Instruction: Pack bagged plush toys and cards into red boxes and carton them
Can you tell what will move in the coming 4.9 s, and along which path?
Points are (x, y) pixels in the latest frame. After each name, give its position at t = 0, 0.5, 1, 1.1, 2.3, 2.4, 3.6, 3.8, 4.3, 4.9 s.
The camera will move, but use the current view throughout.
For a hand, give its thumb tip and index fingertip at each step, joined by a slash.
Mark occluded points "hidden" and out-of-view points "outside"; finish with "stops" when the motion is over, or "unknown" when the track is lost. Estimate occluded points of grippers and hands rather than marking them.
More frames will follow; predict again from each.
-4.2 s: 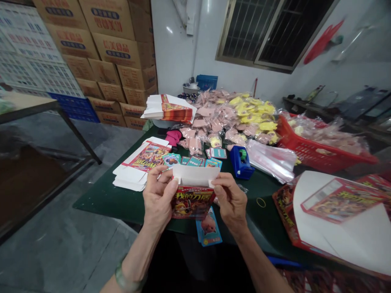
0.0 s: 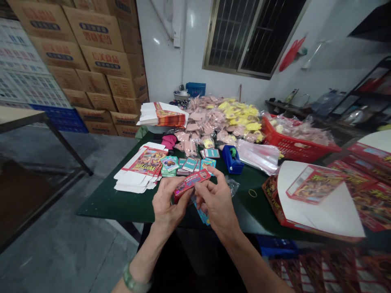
red printed toy box: (192, 185) (188, 182) (276, 176) (301, 175) (285, 173) stops
red printed toy box: (147, 162) (147, 162) (147, 162) (147, 162) (147, 162) (147, 162) (183, 192) (170, 183) (170, 186) (176, 184)
red printed toy box: (315, 185) (315, 185) (337, 175) (322, 176) (307, 178) stops
left hand: (189, 189)/(187, 179) (187, 187)/(193, 171) unknown
right hand: (196, 181)/(206, 168) (189, 187)/(197, 175) (329, 179)/(323, 166) (336, 171)/(331, 157) (263, 167)/(261, 153) (219, 160)/(213, 154) (167, 167)/(171, 175) (183, 168)/(183, 159) (187, 179)/(185, 166) (192, 170)/(189, 158)

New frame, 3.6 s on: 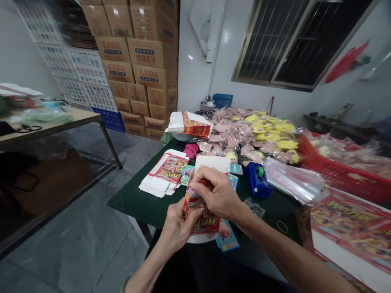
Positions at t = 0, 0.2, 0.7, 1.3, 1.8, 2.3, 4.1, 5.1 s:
red printed toy box: (203, 208) (191, 195) (190, 197) (197, 197) (204, 197) (205, 198) (201, 194) (202, 197)
left hand: (200, 207)/(198, 203) (189, 202)/(187, 196) (188, 197)/(173, 176) (183, 178)/(179, 168) (196, 189)/(200, 185) (193, 198)/(200, 191) (199, 193)/(200, 186) (200, 193)/(199, 188)
right hand: (192, 180)/(195, 188) (208, 184)/(210, 176) (208, 193)/(208, 180) (215, 186)/(213, 172) (222, 191)/(219, 186) (221, 191)/(216, 190) unknown

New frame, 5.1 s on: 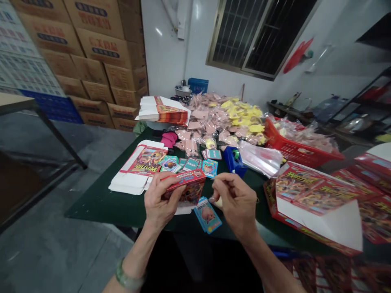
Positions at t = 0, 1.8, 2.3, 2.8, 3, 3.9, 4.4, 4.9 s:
red printed toy box: (185, 189) (178, 186) (174, 189) (171, 192) (179, 193) (195, 208) (196, 212) (195, 208)
bagged yellow plush toy: (210, 143) (210, 143) (210, 140) (218, 124) (212, 131) (206, 185) (211, 200) (213, 180)
left hand: (182, 185)/(181, 180) (173, 200)/(170, 185) unknown
right hand: (220, 178)/(218, 179) (179, 179)/(172, 158) (215, 134)/(216, 134) (216, 126)/(218, 126) (213, 134)/(217, 126) (217, 193)/(218, 196) (214, 197)/(183, 170) (222, 172)/(225, 173)

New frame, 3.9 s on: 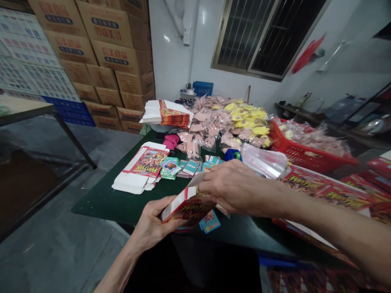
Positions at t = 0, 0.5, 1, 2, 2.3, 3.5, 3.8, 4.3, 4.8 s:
red printed toy box: (189, 209) (189, 214) (189, 209) (175, 213) (170, 202) (159, 191) (151, 190) (146, 191) (153, 192)
bagged yellow plush toy: (200, 187) (201, 201) (204, 182) (175, 185) (168, 186) hidden hidden hidden hidden
blue picture card: (210, 220) (210, 220) (210, 220) (210, 220) (210, 220) (202, 220) (200, 217) (198, 220) (198, 220)
teal picture card: hidden hidden hidden hidden hidden hidden (209, 173) (203, 171) (199, 170)
left hand: (183, 219)/(185, 202) (188, 226)/(188, 211) (184, 221)/(182, 202) (183, 215)/(175, 203) (173, 204)/(167, 192) (166, 202)/(159, 195) (159, 198)/(152, 193) (154, 199)/(149, 195) (156, 204)/(153, 199)
right hand: (209, 196)/(210, 198) (202, 198)/(173, 172) (212, 175)/(216, 176) (172, 200)/(169, 197) (208, 223)/(201, 209) (199, 243)/(202, 235) (214, 210)/(205, 203) (188, 176)/(195, 171) (194, 168)/(195, 172)

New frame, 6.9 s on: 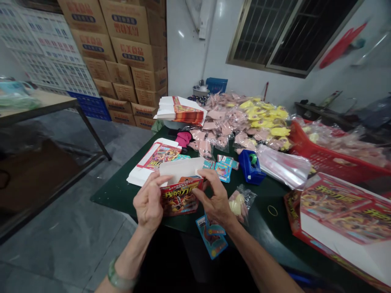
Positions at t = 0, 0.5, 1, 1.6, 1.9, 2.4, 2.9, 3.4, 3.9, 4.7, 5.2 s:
red printed toy box: (181, 194) (183, 201) (182, 199) (184, 198) (186, 199) (191, 187) (190, 188) (191, 188) (191, 187) (192, 189) (192, 192)
left hand: (157, 184)/(170, 179) (170, 183)/(163, 176) (171, 190)/(168, 185) (169, 192)/(171, 190) (185, 198)/(178, 190) (188, 194)/(184, 186) (189, 194)/(184, 185) (189, 193)/(184, 185) (188, 193)/(184, 185) (189, 195)/(189, 186) (189, 196)/(190, 186)
right hand: (197, 187)/(197, 174) (206, 192)/(203, 181) (203, 193)/(203, 188) (203, 204)/(198, 192) (206, 192)/(204, 177) (263, 165)/(263, 169) (257, 163)/(258, 166) (256, 170)/(256, 171) unknown

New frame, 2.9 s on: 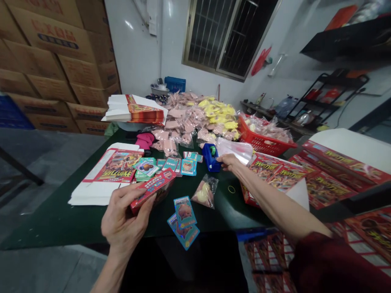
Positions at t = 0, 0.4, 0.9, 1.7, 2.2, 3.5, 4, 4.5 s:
red printed toy box: (153, 191) (153, 190) (153, 189) (154, 191) (154, 194) (157, 193) (152, 191) (215, 209)
left hand: (153, 197)/(145, 189) (152, 197)/(144, 189) (152, 197)/(144, 189) (152, 198)/(149, 189) (152, 199)/(150, 188) (151, 201)/(155, 190) (154, 191)/(151, 185) (210, 217)/(223, 204)

